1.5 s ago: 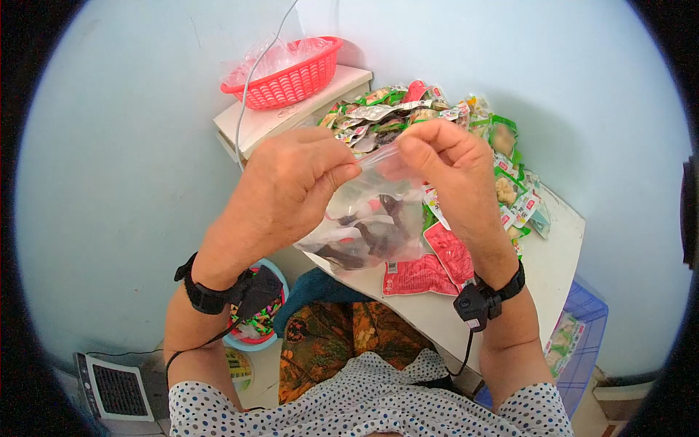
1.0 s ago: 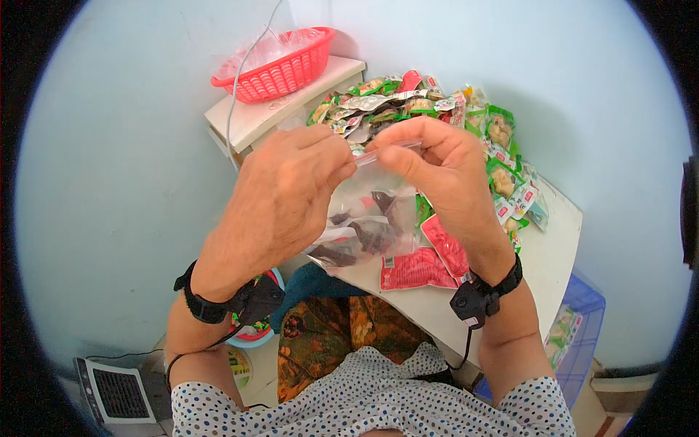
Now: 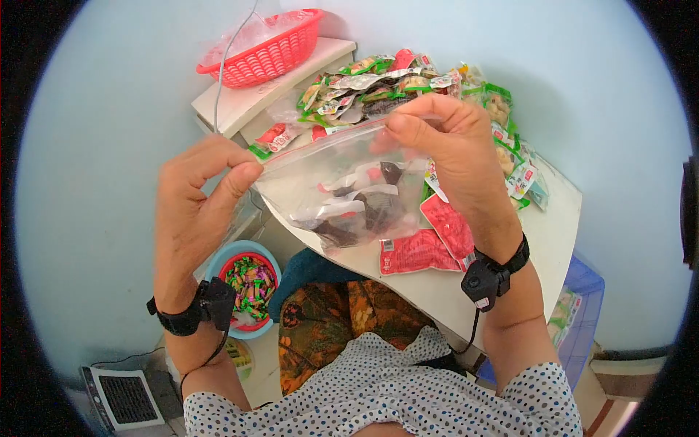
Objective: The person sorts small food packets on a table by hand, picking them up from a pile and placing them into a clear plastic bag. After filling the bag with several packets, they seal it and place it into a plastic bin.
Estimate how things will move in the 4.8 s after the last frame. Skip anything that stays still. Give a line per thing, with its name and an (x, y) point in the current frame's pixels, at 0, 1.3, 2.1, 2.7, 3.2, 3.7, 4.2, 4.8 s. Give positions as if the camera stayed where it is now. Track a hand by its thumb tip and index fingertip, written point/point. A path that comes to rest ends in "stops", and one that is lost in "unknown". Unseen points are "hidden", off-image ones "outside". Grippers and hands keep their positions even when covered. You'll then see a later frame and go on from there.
clear zip bag of dark snack packets: (347, 188) (361, 208) (365, 231) (410, 194) (601, 291) (545, 349) (526, 362) (525, 372)
left hand: (257, 172)/(250, 166) (334, 182)/(325, 182) (364, 211)/(368, 202) (312, 176)/(340, 191) (390, 230)/(389, 247) (381, 227)/(379, 249) (387, 228)/(376, 247) (388, 233)/(378, 251)
right hand: (391, 119)/(382, 124) (386, 237)/(364, 192) (394, 244)/(401, 190) (445, 206)/(441, 179) (619, 300)/(617, 291) (560, 348)/(561, 346) (532, 355)/(540, 354) (527, 363)/(534, 362)

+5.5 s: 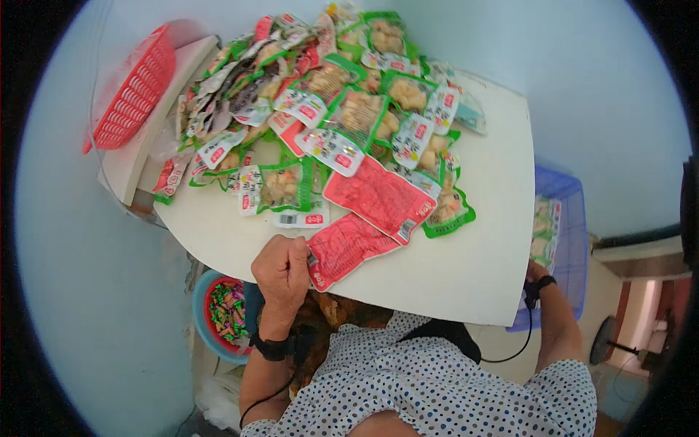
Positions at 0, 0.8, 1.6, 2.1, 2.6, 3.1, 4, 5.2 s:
clear zip bag with red seal line: hidden hidden hidden hidden hidden hidden (110, 140) (189, 224)
left hand: (301, 238)/(300, 253) (280, 249)/(281, 266) (268, 243)/(291, 260) (160, 171)/(170, 184) (168, 147)/(162, 153) (171, 151)/(160, 155) (85, 153)/(75, 161) (166, 282)/(172, 270)
right hand: (512, 273)/(512, 271) (574, 207)/(570, 210) (221, 151)/(223, 138) (239, 171)/(232, 151) (239, 168)/(233, 156) (239, 167)/(232, 154) (235, 164)/(232, 152) (222, 85)/(220, 96)

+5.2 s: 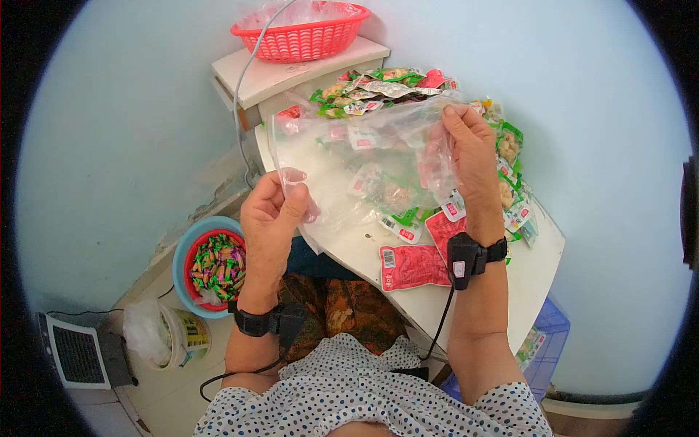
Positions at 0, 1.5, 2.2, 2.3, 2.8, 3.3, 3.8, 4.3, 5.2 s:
clear zip bag with red seal line: (360, 164) (331, 172) (342, 177) (340, 170) (297, 143) (277, 137) (314, 161) (315, 166) (315, 169)
left hand: (298, 184)/(306, 182) (244, 184)/(254, 180) (263, 186)/(276, 181) (274, 192)/(288, 188) (222, 190)/(226, 187) (285, 195)/(281, 190) (342, 187)/(335, 185) (330, 179)/(325, 175) (351, 178)/(349, 170)
right hand: (448, 110)/(439, 113) (410, 151)/(409, 151) (410, 127)/(408, 141) (415, 126)/(412, 137) (411, 124)/(408, 131) (381, 137)/(374, 144) (362, 174)/(356, 174) (364, 182)/(361, 189) (374, 171)/(381, 159)

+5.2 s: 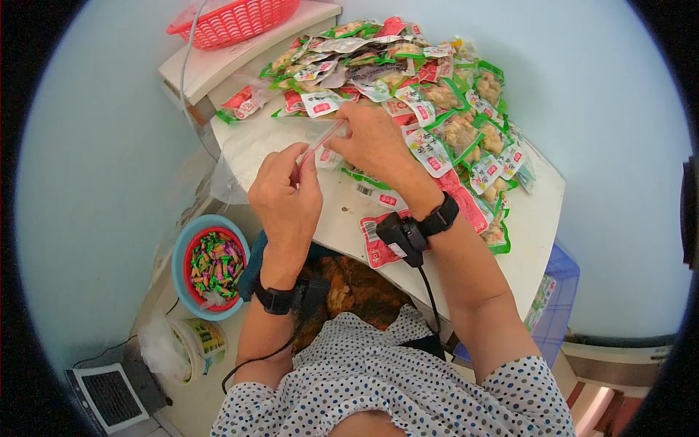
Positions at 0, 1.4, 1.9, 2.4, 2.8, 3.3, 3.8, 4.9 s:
clear zip bag with red seal line: (268, 151) (265, 159) (252, 162) (253, 163) (254, 163) (255, 163) (270, 161) (319, 172)
green and white snack packet: (336, 161) (336, 161) (316, 157) (368, 139) (352, 193) (376, 192) (390, 186) (395, 198)
left hand: (307, 152)/(303, 144) (305, 155)/(301, 150) (299, 157)/(297, 153) (302, 160)/(299, 156) (303, 163)/(302, 158) (310, 164)/(305, 156) (321, 170)/(318, 161) (377, 188)/(374, 178)
right hand: (337, 138)/(343, 123) (385, 138)/(385, 126) (367, 173)/(369, 132) (392, 162)/(412, 132) (382, 196)/(380, 166) (420, 184)/(413, 170) (426, 177)/(413, 185) (415, 195)/(398, 191)

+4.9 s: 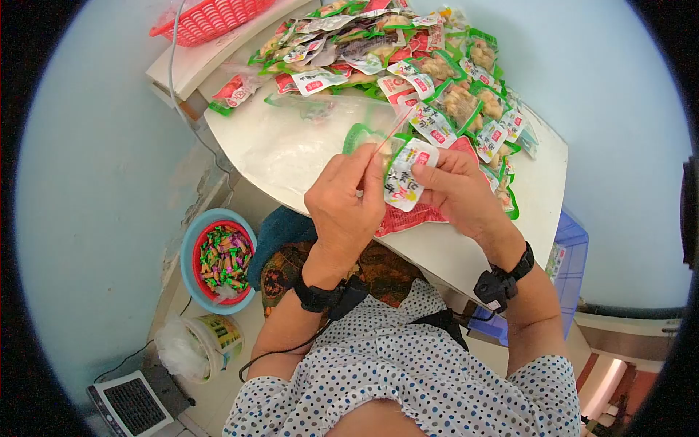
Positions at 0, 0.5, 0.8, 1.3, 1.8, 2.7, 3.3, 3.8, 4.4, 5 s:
clear zip bag with red seal line: (315, 147) (328, 149) (335, 146) (340, 143) (338, 146) (341, 145) (338, 143) (338, 143) (324, 142) (308, 143)
green and white snack packet: (393, 164) (339, 157) (321, 168) stops
green and white snack packet: (450, 111) (450, 111) (450, 111) (450, 111) (450, 111) (442, 107) (499, 101) (516, 114) (411, 154) (359, 136)
left hand: (375, 158)/(371, 148) (388, 170)/(389, 159) (391, 169)/(389, 157) (387, 170)/(386, 157) (386, 175)/(386, 159) (390, 174)/(391, 161) (383, 163)/(385, 152) (385, 165)/(385, 152) (388, 160)/(384, 144) (387, 166)/(385, 149)
right hand: (415, 161)/(397, 160) (381, 188)/(373, 160) (379, 199)/(372, 188) (455, 137)/(471, 144) (447, 141)/(468, 114) (430, 139)/(448, 100) (515, 109)/(508, 112) (529, 110)/(522, 112) (430, 151)/(415, 146) (399, 161)/(386, 147)

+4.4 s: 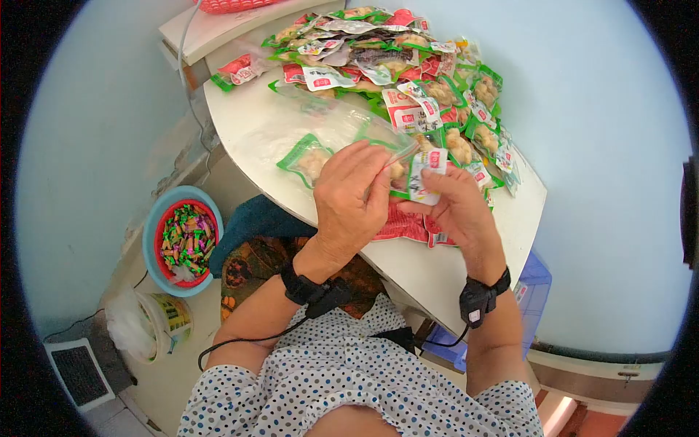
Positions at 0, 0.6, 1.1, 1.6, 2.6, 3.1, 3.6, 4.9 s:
clear zip bag with red seal line: (325, 140) (309, 138) (303, 135) (305, 139) (317, 142) (314, 140) (326, 147) (335, 153)
green and white snack packet: (406, 169) (359, 142) (336, 138) (333, 136) (332, 136) (323, 133) (321, 130) (330, 132)
left hand: (384, 171)/(384, 155) (382, 176)/(385, 159) (389, 179)/(390, 160) (382, 184)/(377, 158) (389, 192)/(376, 152) (397, 207)/(383, 161) (396, 207)/(389, 163) (388, 216)/(398, 165)
right hand: (426, 170)/(411, 163) (393, 174)/(382, 158) (372, 163)/(365, 152) (357, 165)/(354, 160) (375, 157)/(377, 151) (358, 167)/(356, 151) (355, 169)/(357, 139) (367, 170)/(359, 161)

